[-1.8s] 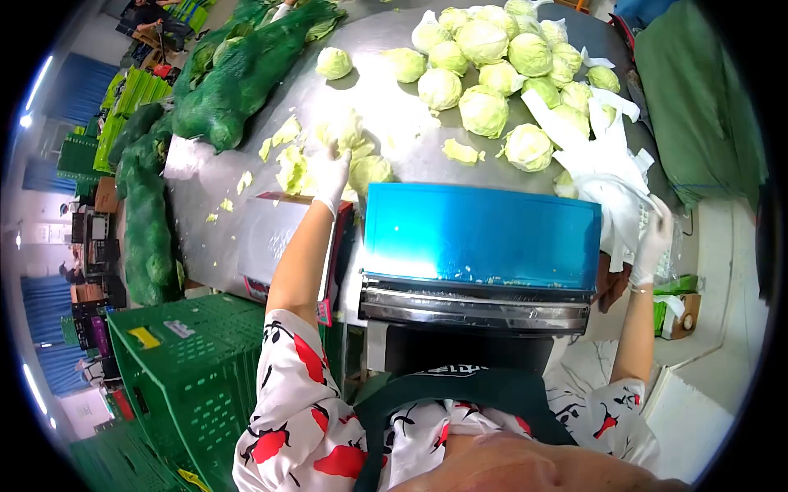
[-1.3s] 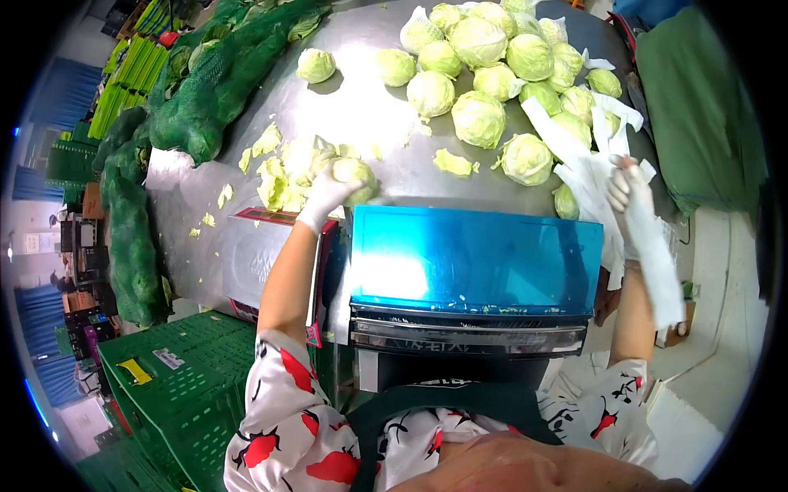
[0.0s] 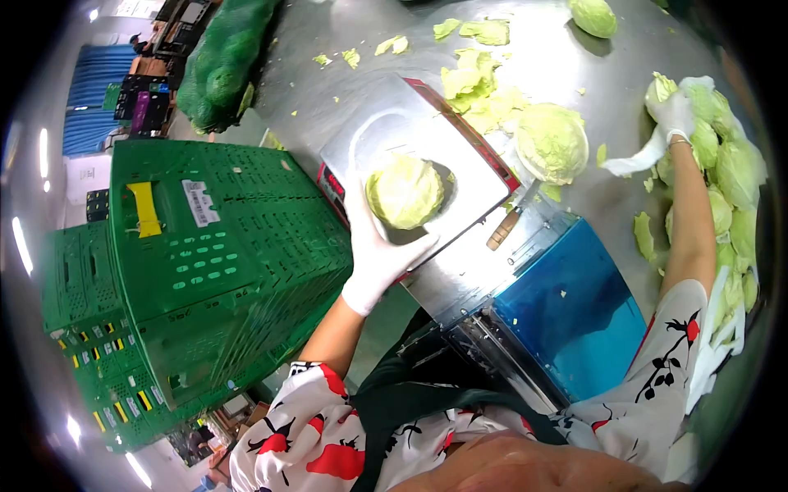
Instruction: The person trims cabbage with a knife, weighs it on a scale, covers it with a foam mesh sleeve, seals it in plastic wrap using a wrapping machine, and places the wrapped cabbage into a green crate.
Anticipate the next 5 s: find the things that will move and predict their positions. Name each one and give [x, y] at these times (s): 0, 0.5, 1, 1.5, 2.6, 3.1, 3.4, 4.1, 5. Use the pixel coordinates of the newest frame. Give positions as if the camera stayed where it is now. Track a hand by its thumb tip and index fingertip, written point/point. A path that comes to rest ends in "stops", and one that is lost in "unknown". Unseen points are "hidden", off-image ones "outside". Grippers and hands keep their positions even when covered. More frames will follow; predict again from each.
small pale green cabbage: [405, 191] [374, 158] stops
medium pale green cabbage: [664, 98] [609, 165] [421, 285] [357, 268] [370, 253] [416, 218] [417, 214] [397, 237] [405, 236]
wooden-handled knife: [512, 218] [512, 218] [512, 218] [512, 218] [560, 184] [433, 211] [433, 198] hidden [425, 224]
white foam mesh sleeve: [635, 160] [652, 339] [627, 416] hidden hidden hidden hidden hidden hidden
left hand: [432, 234]/[353, 170] [481, 239]/[424, 124] [370, 294]/[436, 242] [358, 296]/[365, 247] [414, 268]/[397, 201] [444, 237]/[429, 192] [451, 238]/[421, 190] [400, 272]/[388, 206] [439, 263]/[414, 205]
right hand: [650, 95]/[675, 93] [603, 214]/[619, 93] [645, 301]/[662, 262] [506, 234]/[512, 225] [530, 221]/[550, 226] [435, 245]/[457, 201] [438, 233]/[457, 197] [441, 98]/[449, 71] [423, 241]/[438, 218]

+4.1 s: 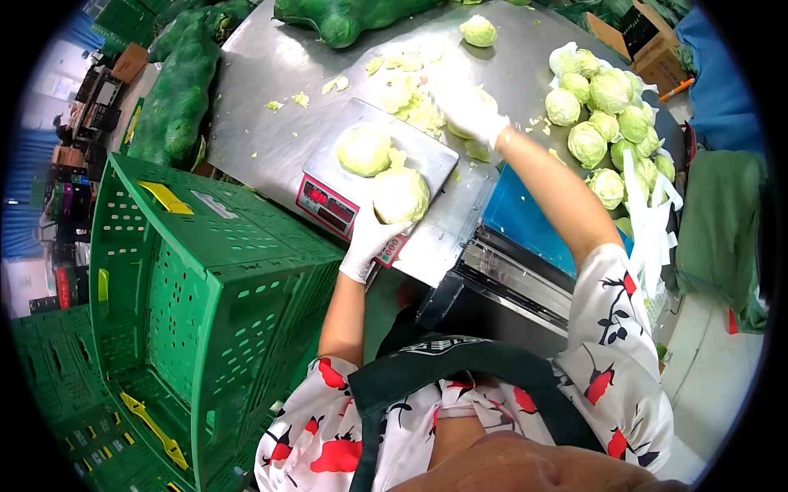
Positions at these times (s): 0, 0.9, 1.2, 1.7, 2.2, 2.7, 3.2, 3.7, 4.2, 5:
small pale green cabbage: [364, 149] [364, 149] [396, 103] [419, 104] [419, 104] [419, 104] [419, 104] [419, 104] [413, 104] [592, 238]
medium pale green cabbage: [400, 196] [409, 187] [410, 190] [412, 201] [394, 184] [384, 179] [381, 168] [375, 173] [375, 173] [512, 189]
wooden-handled knife: hidden [421, 172] [423, 171] [425, 170] [380, 150] [468, 47] [475, 146] [453, 189] stops
left hand: [409, 223]/[383, 182] [439, 198]/[406, 169] [420, 212]/[391, 178] [413, 213]/[402, 183] [398, 199]/[382, 164] [378, 197]/[366, 164] [370, 171]/[337, 164] [394, 249]/[347, 230] [396, 233]/[343, 218] [516, 219]/[499, 163]
right hand: [421, 88]/[417, 77] [429, 177]/[429, 167] [445, 74]/[444, 76] [429, 180]/[426, 167] [414, 159]/[401, 143] [472, 48]/[489, 49] [476, 164]/[483, 165] [437, 113]/[448, 92] [405, 118]/[415, 77] [584, 242]/[620, 218]

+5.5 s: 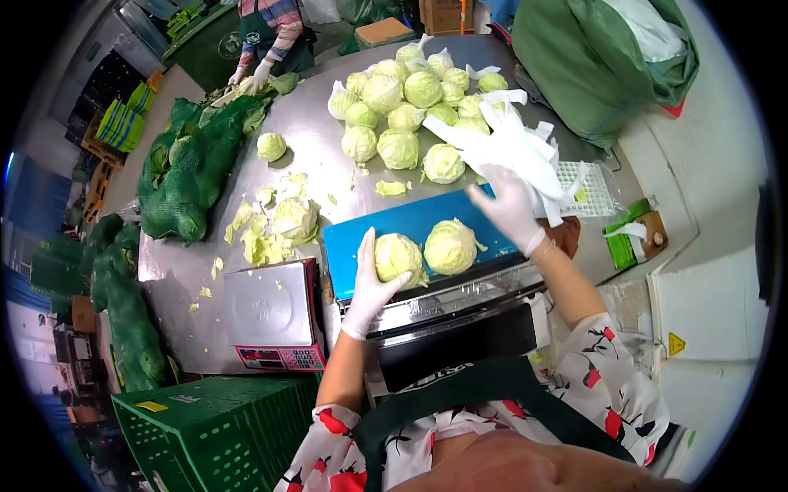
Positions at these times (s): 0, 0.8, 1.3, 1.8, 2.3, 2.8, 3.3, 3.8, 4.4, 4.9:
small pale green cabbage: [451, 247] [451, 247] [451, 247] [451, 247] [451, 247] [451, 238] [458, 231] [458, 242] [459, 242] [466, 245]
medium pale green cabbage: [396, 258] [391, 262] [391, 262] [391, 262] [391, 262] [400, 253] [417, 250] [413, 260] stops
white foam mesh sleeve: hidden [427, 318] [407, 392] [409, 388] [434, 312] [425, 244] [438, 242] stops
left hand: [410, 275]/[371, 230] [438, 287]/[439, 286] [409, 323]/[421, 291] [406, 387]/[437, 371] [388, 312]/[383, 295] [366, 228]/[383, 236] [402, 251]/[406, 234] [412, 254]/[404, 228] [407, 235]/[402, 218] [382, 322]/[356, 301]
right hand: [469, 192]/[483, 170] [435, 268]/[427, 231] [414, 310]/[396, 282] [448, 382]/[444, 371] [479, 286]/[494, 292] [462, 204]/[454, 220] [486, 220]/[460, 203] [471, 224]/[459, 209] [476, 213]/[465, 211] [504, 278]/[513, 267]

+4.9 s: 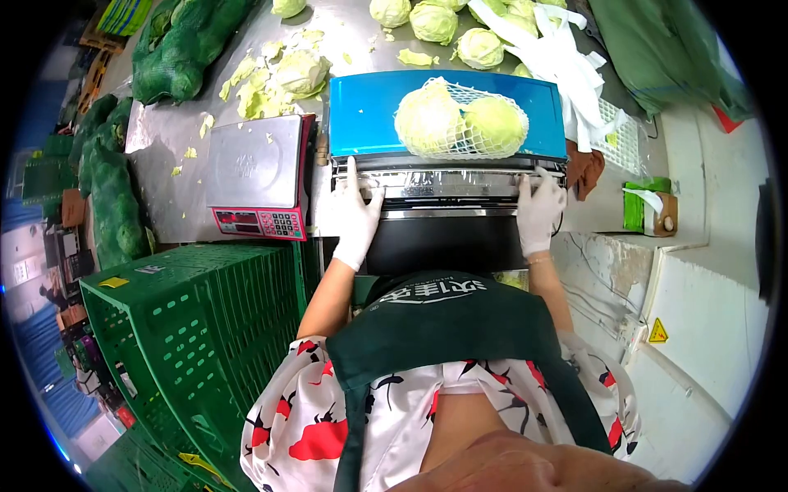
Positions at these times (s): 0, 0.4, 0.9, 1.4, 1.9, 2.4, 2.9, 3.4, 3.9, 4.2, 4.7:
small pale green cabbage: [495, 127] [495, 127] [484, 101] [485, 256] [476, 242] [474, 282] [459, 299] [239, 320] [105, 338] hidden hidden
medium pale green cabbage: [428, 121] [428, 121] [421, 97] [427, 252] [421, 244] [423, 277] [371, 318] [154, 288] [138, 343] hidden hidden
white foam mesh sleeve: [462, 121] [462, 121] [453, 99] [457, 253] [448, 242] [449, 280] [417, 307] [187, 300] [122, 340] hidden hidden
left hand: [378, 190]/[353, 160] [357, 173]/[348, 117] [423, 114]/[409, 78] [407, 243]/[414, 243] [389, 268]/[389, 247] [407, 285]/[412, 289] [346, 254]/[390, 244] [196, 387]/[157, 303] [105, 347]/[118, 325] [144, 329]/[164, 321] [198, 114]/[186, 109]
right hand: [525, 179]/[537, 171] [605, 197]/[595, 153] [492, 103]/[494, 84] [505, 240]/[490, 243] [510, 259]/[508, 251] [483, 278]/[481, 282] [491, 220]/[442, 237] [288, 372]/[246, 214] [318, 251]/[295, 243] [354, 219]/[347, 216] [477, 11]/outside

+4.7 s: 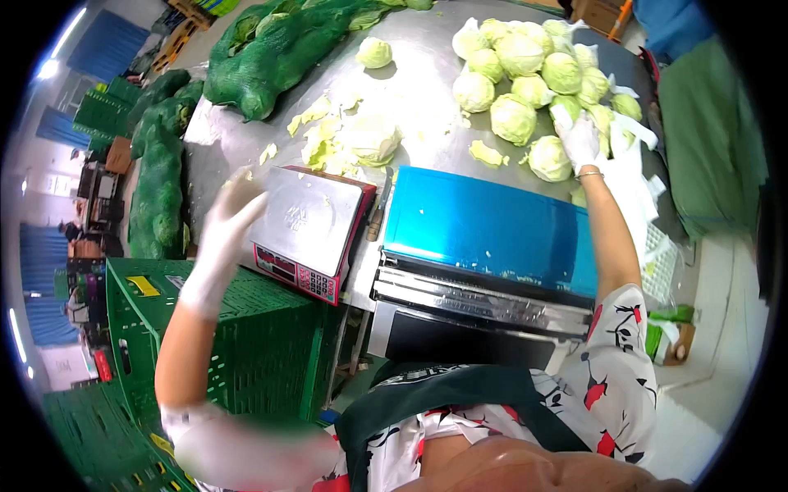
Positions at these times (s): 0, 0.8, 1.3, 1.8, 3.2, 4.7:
large pale green cabbage: [372, 139] [367, 138] [520, 252] [524, 281] [510, 242] [520, 257]
white foam mesh sleeve: hidden [636, 151] [625, 338] [544, 393] [505, 239] [524, 245]
left hand: [262, 196]/[250, 172] [351, 131]/[359, 131] [515, 270]/[520, 208] [510, 336]/[514, 329] [457, 217]/[462, 212] [398, 284]/[383, 257]
right hand: [558, 123]/[582, 113] [672, 115]/[678, 110] [644, 222]/[632, 215] [550, 322]/[554, 315] [569, 218]/[561, 219] [565, 317]/[593, 312]

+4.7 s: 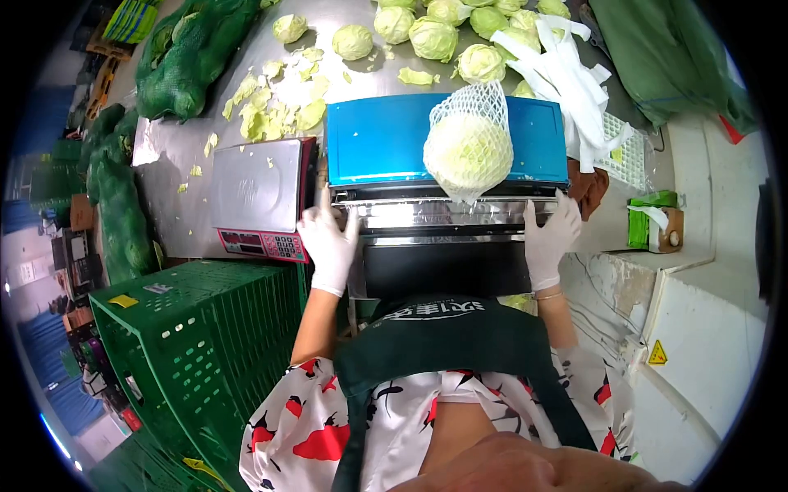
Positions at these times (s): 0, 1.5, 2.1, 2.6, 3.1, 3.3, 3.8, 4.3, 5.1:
large pale green cabbage: [468, 154] [449, 279] [441, 278] [444, 305] [420, 334] [399, 312] [134, 417] hidden hidden
white foam mesh sleeve: [468, 141] [448, 280] [440, 278] [443, 305] [419, 336] [398, 314] [134, 418] hidden hidden
left hand: [352, 213]/[330, 190] [421, 271]/[434, 280] [380, 297]/[383, 280] [411, 322]/[406, 313] [389, 322]/[442, 296] [344, 325]/[387, 293] [149, 458]/[128, 446] [219, 220]/[193, 197] [435, 21]/[425, 36]
right hand: [534, 203]/[563, 192] [468, 262]/[454, 267] [507, 285]/[502, 293] [453, 301]/[448, 296] [419, 320]/[402, 312] [415, 294]/[408, 283] [381, 282]/[377, 277] [509, 92]/[519, 78] [659, 63]/[666, 56]

